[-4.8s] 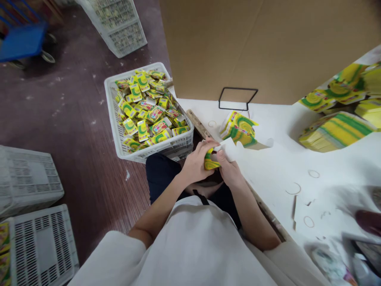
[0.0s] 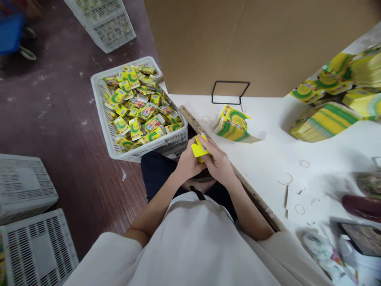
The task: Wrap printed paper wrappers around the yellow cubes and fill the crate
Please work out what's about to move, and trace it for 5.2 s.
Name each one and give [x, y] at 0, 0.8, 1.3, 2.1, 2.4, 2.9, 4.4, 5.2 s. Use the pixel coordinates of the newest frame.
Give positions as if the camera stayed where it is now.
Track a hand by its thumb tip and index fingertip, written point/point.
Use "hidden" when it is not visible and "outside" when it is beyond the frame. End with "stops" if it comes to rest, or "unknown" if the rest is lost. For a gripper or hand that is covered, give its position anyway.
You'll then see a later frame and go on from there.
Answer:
yellow-green printed carton: [200, 148] [203, 149] [199, 149] [183, 132] [147, 119] stops
yellow-green printed carton: hidden hidden hidden hidden [236, 119] [202, 135] [188, 146] [199, 150]
left hand: [206, 160]/[205, 142] [205, 162]/[206, 145] [200, 159]/[196, 143] [185, 144]/[174, 126] [178, 138]/[165, 124] [205, 152]/[206, 138] [195, 145]/[189, 148] [204, 163]/[198, 148]
right hand: [202, 153]/[195, 136] [201, 152]/[198, 134] [204, 152]/[197, 140] [206, 141]/[210, 126] [241, 127]/[245, 125] [212, 144]/[218, 143] [193, 157]/[193, 152] [204, 151]/[204, 133]

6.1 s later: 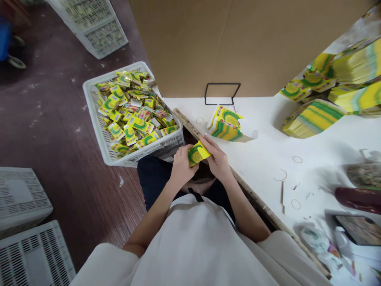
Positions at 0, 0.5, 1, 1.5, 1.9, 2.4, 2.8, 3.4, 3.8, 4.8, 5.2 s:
yellow-green printed carton: [198, 153] [194, 154] [159, 112] hidden hidden hidden hidden hidden hidden hidden hidden
yellow-green printed carton: hidden hidden [228, 119] [232, 115] [184, 143] [185, 145] [185, 147] [190, 147] [197, 150] [199, 151] [198, 153]
left hand: [196, 163]/[194, 148] [196, 165]/[193, 149] [176, 128]/[155, 113] [189, 147]/[185, 140] [181, 139]/[195, 135] [181, 140]/[192, 140] [181, 143]/[187, 144] [186, 145]/[186, 146] [199, 164]/[191, 142] [198, 160]/[193, 145] [198, 163]/[195, 147]
right hand: [203, 154]/[194, 140] [198, 159]/[194, 151] [233, 123]/[237, 121] [233, 125]/[241, 122] [192, 154]/[199, 152] [190, 160]/[195, 156] [188, 159]/[194, 149] [195, 152]/[195, 153] [202, 155]/[192, 152] [205, 152]/[197, 138] [201, 160]/[197, 154]

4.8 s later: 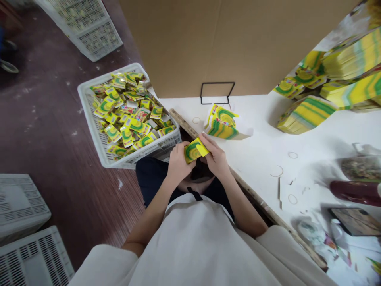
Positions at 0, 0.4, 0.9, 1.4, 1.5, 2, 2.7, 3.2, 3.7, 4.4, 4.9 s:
yellow-green printed carton: [195, 150] [194, 152] [163, 124] [125, 109] stops
yellow-green printed carton: hidden hidden hidden [224, 116] [222, 119] [226, 115] [175, 148] [191, 142] [200, 150] [193, 153] [193, 156]
left hand: [195, 159]/[190, 144] [195, 162]/[192, 146] [169, 134]/[158, 122] [175, 148]/[172, 141] [176, 148]/[174, 142] [184, 150]/[183, 145] [164, 142]/[179, 142] [168, 141]/[173, 136] [202, 164]/[195, 145] [196, 161]/[191, 141] [198, 166]/[192, 145]
right hand: [201, 151]/[193, 137] [198, 159]/[194, 153] [222, 137]/[223, 128] [228, 125]/[233, 120] [227, 126]/[231, 122] [227, 127]/[237, 123] [181, 165]/[187, 152] [204, 145]/[198, 144] [203, 145]/[214, 125] [200, 155]/[187, 147] [197, 160]/[190, 159]

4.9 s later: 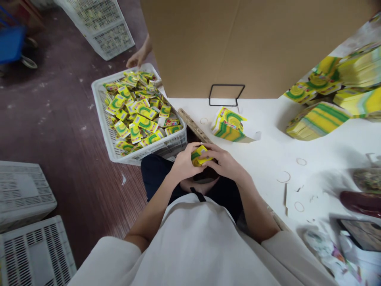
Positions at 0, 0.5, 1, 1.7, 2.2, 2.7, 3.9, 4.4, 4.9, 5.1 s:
yellow-green printed carton: [201, 156] [204, 159] [198, 150] [156, 137] [127, 82] hidden hidden hidden hidden hidden
empty white plastic crate: hidden hidden [160, 139] [160, 139] [160, 139] [154, 130] [102, 145] [72, 199] [62, 213] [37, 219]
left hand: [204, 166]/[200, 145] [204, 169]/[204, 142] [195, 159]/[196, 138] [164, 142]/[155, 129] [143, 95]/[122, 82] [167, 148]/[164, 143] [126, 154]/[121, 157] [107, 167]/[105, 177] [93, 184]/[94, 192] [89, 186]/[87, 194]
right hand: [204, 160]/[197, 158] [203, 165]/[198, 165] [204, 156]/[202, 141] [231, 138]/[226, 137] [213, 144]/[209, 143] [208, 145]/[205, 141] [196, 140]/[200, 138] stops

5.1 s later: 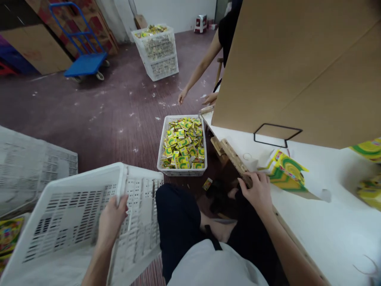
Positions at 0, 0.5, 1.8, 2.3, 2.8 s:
empty white plastic crate: [86, 226] [109, 163] [172, 122] [180, 120] [187, 124]
left hand: [126, 196]/[122, 205] [155, 180]/[151, 180] [163, 165]/[164, 166] [180, 156]/[176, 155] [183, 156]/[181, 155]

